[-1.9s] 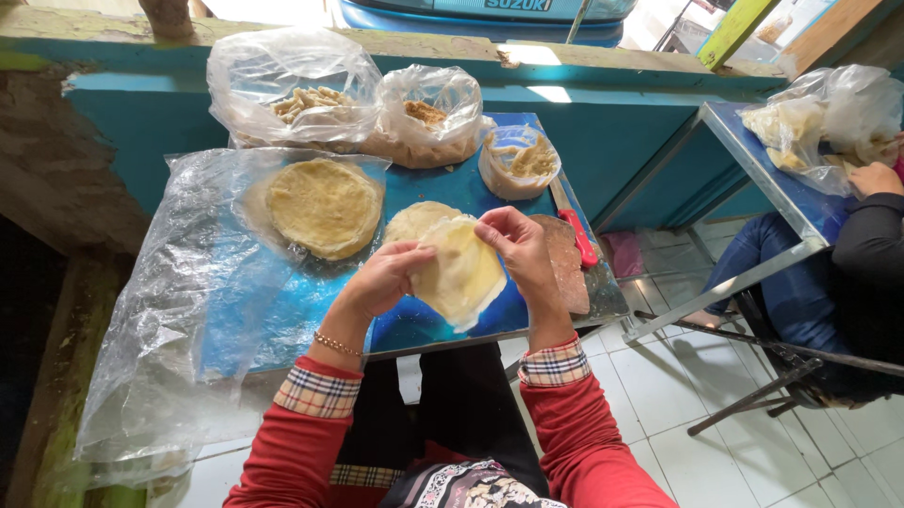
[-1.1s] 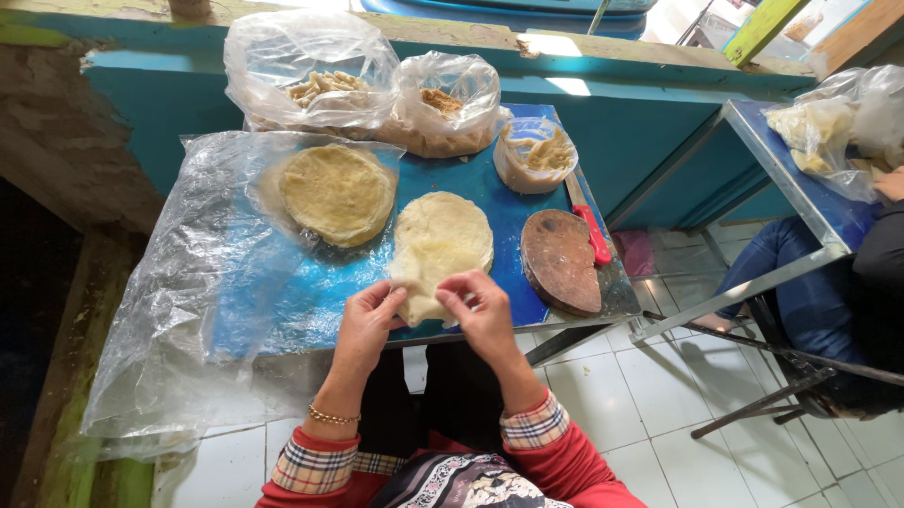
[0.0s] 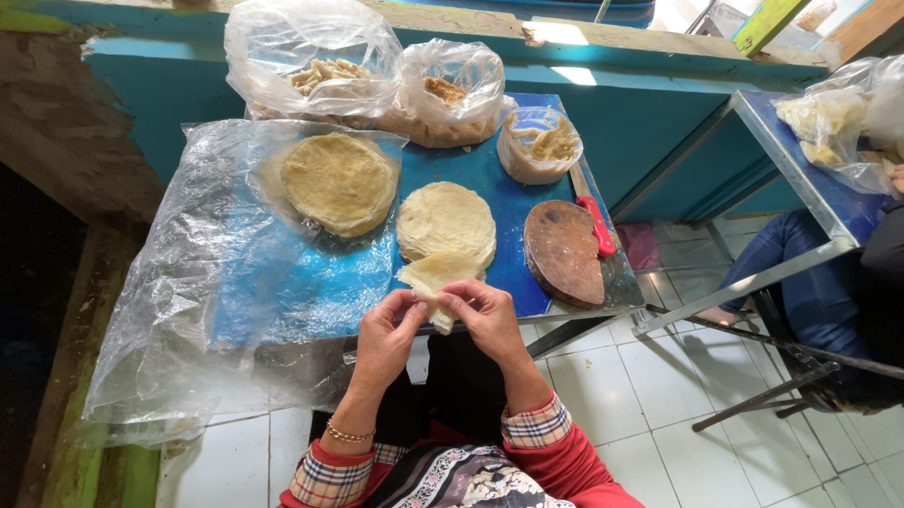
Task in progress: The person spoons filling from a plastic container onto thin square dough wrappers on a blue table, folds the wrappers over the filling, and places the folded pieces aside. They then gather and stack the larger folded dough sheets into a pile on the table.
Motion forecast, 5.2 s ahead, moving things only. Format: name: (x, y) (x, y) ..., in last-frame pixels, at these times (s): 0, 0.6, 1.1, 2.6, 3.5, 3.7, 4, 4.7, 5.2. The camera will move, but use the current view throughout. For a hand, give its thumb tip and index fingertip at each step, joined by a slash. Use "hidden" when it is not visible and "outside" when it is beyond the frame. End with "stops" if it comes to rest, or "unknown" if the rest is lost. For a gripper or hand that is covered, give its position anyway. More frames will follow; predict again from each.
thin round dough wrapper: (442, 282) (464, 290) (510, 285) (568, 236) (574, 205) stops
thin round dough wrapper: (435, 282) (422, 285) (405, 239) (444, 234) (444, 234) (444, 234) (436, 239) (486, 281) (486, 296)
left hand: (422, 304)/(424, 301) (414, 294)/(415, 286) (395, 233)/(396, 230) (544, 215)/(541, 212) (436, 263)/(436, 250) (431, 239)/(411, 223) (430, 218)/(424, 219) (467, 286)/(467, 252) (455, 276)/(463, 272)
right hand: (442, 297)/(440, 291) (496, 270)/(484, 271) (516, 254)/(520, 240) (587, 236)/(591, 238) (555, 259)/(558, 251) (480, 252)/(482, 245) (475, 243)/(477, 229) (497, 254)/(478, 255) (511, 256)/(485, 266)

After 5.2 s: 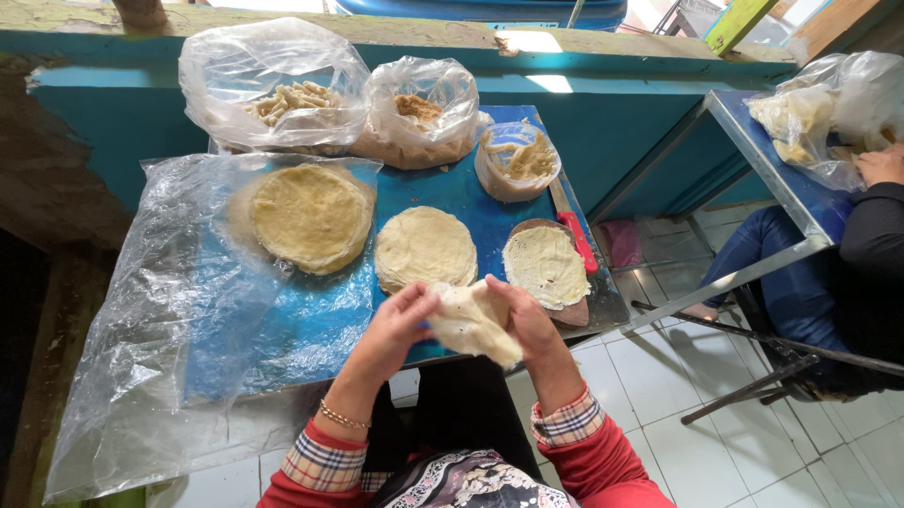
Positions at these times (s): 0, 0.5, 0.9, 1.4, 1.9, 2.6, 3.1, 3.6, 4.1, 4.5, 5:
thin round dough wrapper: (470, 322) (470, 319) (541, 278) (548, 264) (549, 264) (551, 262) (551, 261) (551, 262) (549, 262) (538, 269) (538, 269)
left hand: (438, 301)/(446, 296) (436, 306)/(438, 301) (505, 261)/(508, 252) (519, 236)/(520, 231) (517, 258)/(513, 228) (518, 302)/(525, 299) (518, 303)/(525, 297) (516, 294)/(521, 287) (521, 290)/(524, 285) (518, 290)/(525, 281) (380, 269)/(381, 261)
right hand: (494, 276)/(468, 287) (499, 274)/(485, 281) (572, 252)/(562, 252) (567, 235)/(570, 234) (572, 262)/(581, 243) (572, 298)/(560, 294) (571, 311)/(560, 306) (564, 304)/(558, 288) (560, 283)/(559, 281) (566, 306)/(569, 294) (425, 278)/(426, 269)

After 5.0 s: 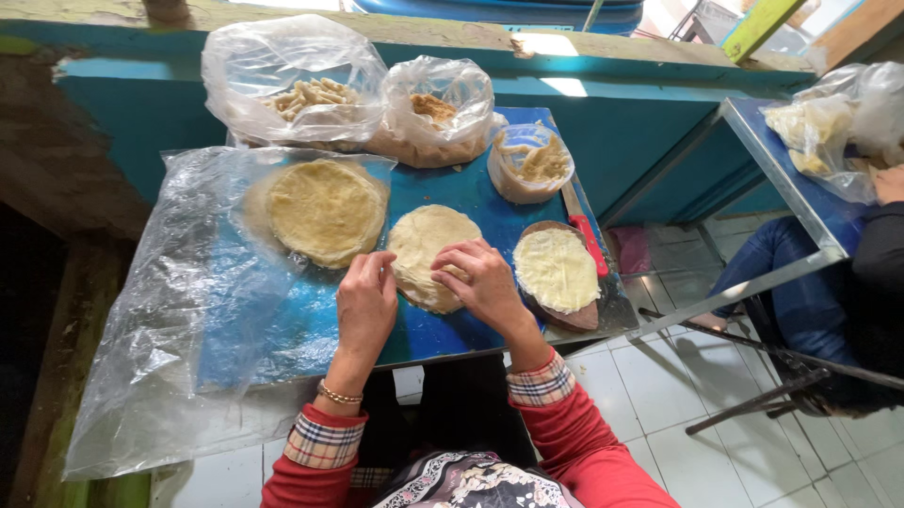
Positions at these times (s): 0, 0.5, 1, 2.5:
thin yellowish dough wrapper: (431, 248) (431, 247) (424, 239) (492, 210)
left hand: (390, 266)/(392, 257) (407, 277)/(408, 265) (433, 292)/(429, 276) (425, 273)/(423, 252)
right hand: (435, 275)/(437, 267) (429, 258)/(432, 258) (440, 228)/(445, 226) (504, 172)/(495, 173)

